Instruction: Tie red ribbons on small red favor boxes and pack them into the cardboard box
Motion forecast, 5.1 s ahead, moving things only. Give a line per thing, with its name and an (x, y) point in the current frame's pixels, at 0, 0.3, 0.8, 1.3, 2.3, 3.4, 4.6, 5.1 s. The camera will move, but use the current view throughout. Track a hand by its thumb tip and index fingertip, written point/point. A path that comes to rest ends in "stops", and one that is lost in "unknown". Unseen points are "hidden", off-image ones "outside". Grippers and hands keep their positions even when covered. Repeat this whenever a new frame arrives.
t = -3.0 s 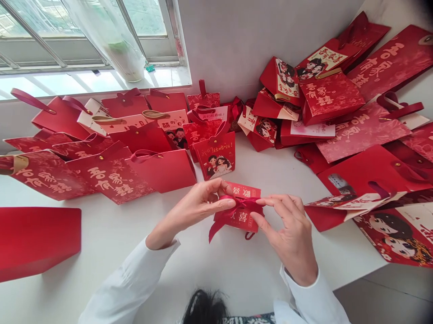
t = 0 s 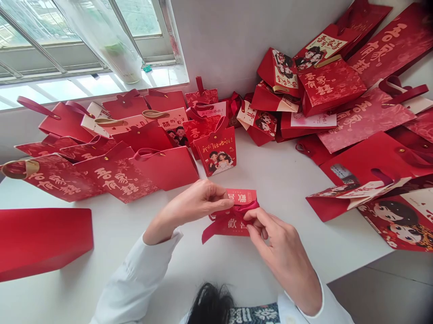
small red favor box with ribbon bow: (235, 214) (235, 216) (233, 215) (235, 216) (239, 218) (239, 221) (239, 221) (243, 228)
left hand: (234, 204)/(216, 215) (240, 199)/(220, 212) (239, 199)/(221, 212) (239, 197)/(222, 210) (240, 196)/(232, 208) (234, 190)/(232, 195) (235, 188)/(231, 192) (247, 208)/(237, 196)
right hand: (255, 226)/(246, 225) (258, 225)/(248, 224) (248, 221)/(245, 218) (252, 226)/(243, 228) (255, 238)/(252, 237) (276, 216)/(271, 213) (254, 204)/(254, 196) (256, 206)/(256, 197)

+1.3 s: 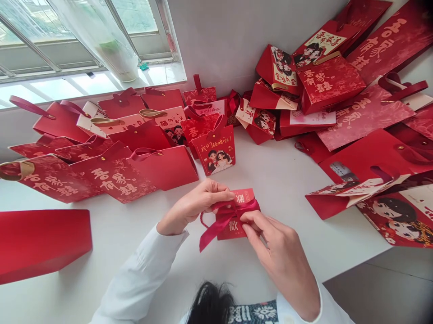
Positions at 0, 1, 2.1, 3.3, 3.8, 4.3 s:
small red favor box with ribbon bow: (234, 215) (238, 217) (238, 220) (238, 221) (243, 227) (243, 231)
left hand: (238, 196)/(221, 209) (239, 195)/(231, 207) (233, 189)/(231, 194) (234, 188)/(230, 191) (246, 207)/(236, 196) (257, 231)/(242, 200)
right hand: (251, 225)/(242, 227) (254, 237)/(251, 237) (275, 215)/(271, 212) (253, 203)/(253, 195) (255, 205)/(256, 196) (258, 209)/(256, 196)

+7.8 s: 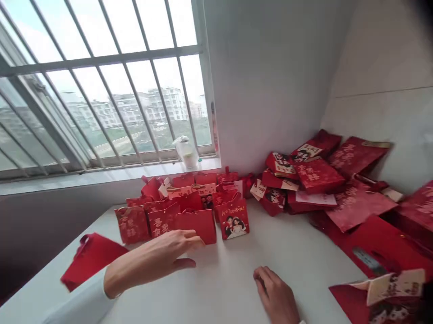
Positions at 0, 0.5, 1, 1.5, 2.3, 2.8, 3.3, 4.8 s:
red favor box with bride and groom picture: (233, 220) (233, 220) (233, 220) (240, 221) (241, 251) (243, 260) (246, 249) (243, 215)
left hand: (195, 263)/(206, 252) (282, 253)/(287, 251) (272, 271)/(278, 262) (225, 229)/(226, 227) (241, 225)/(243, 230) (248, 225)/(253, 238) (258, 240)/(255, 238) (247, 226)/(250, 237)

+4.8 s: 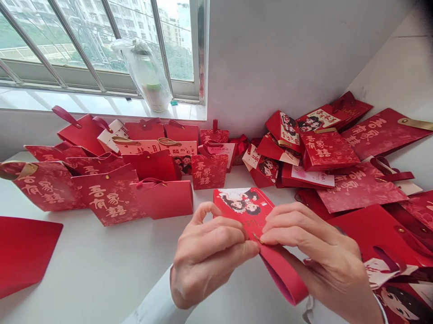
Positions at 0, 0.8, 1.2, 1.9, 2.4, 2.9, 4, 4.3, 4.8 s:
red favor box with bride and groom picture: (249, 212) (249, 218) (255, 225) (251, 226) (254, 228) (253, 231) (246, 244) (254, 226) (248, 243)
left hand: (257, 239)/(257, 255) (253, 239)/(259, 252) (271, 260)/(271, 272) (269, 249)/(272, 263) (262, 250)/(273, 269) (259, 248)/(266, 260) (243, 227)/(242, 210) (245, 240)/(251, 235) (243, 231)/(237, 206)
right hand: (271, 241)/(265, 248) (280, 264)/(265, 243) (275, 254)/(272, 254) (266, 249)/(261, 253) (271, 249)/(264, 257) (268, 244)/(261, 250) (256, 226)/(257, 233) (265, 239)/(263, 243) (261, 230)/(259, 237)

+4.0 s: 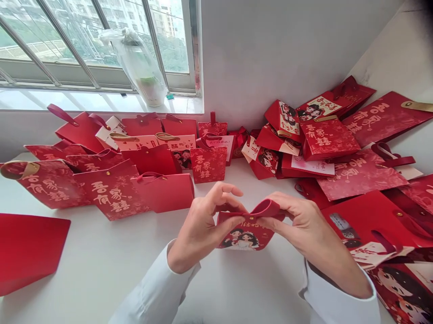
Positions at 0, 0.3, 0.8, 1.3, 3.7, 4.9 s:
red favor box with bride and groom picture: (245, 231) (252, 214) (246, 230) (240, 239) hidden hidden
left hand: (242, 216)/(240, 200) (244, 227)/(249, 221) (242, 219)/(234, 195) (240, 215)/(231, 184) unknown
right hand: (255, 214)/(256, 220) (263, 226)/(261, 229) (259, 217)/(257, 224) (254, 206)/(262, 224) unknown

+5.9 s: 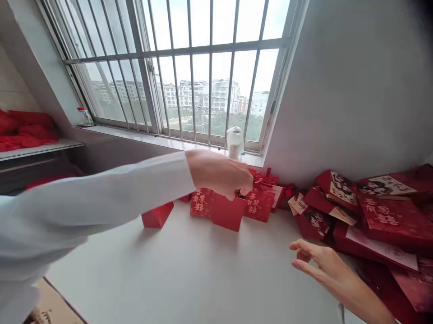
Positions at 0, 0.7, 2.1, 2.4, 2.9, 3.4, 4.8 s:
red favor box with cream flap: (310, 219) (310, 219) (277, 257) (280, 260) (275, 259) (272, 261) (271, 272)
right hand: (294, 259)/(289, 253) (307, 225)/(307, 219) (289, 252)/(290, 247) (290, 253)/(292, 252) (290, 261)/(286, 254) (287, 266)/(280, 253) (282, 248)/(279, 257)

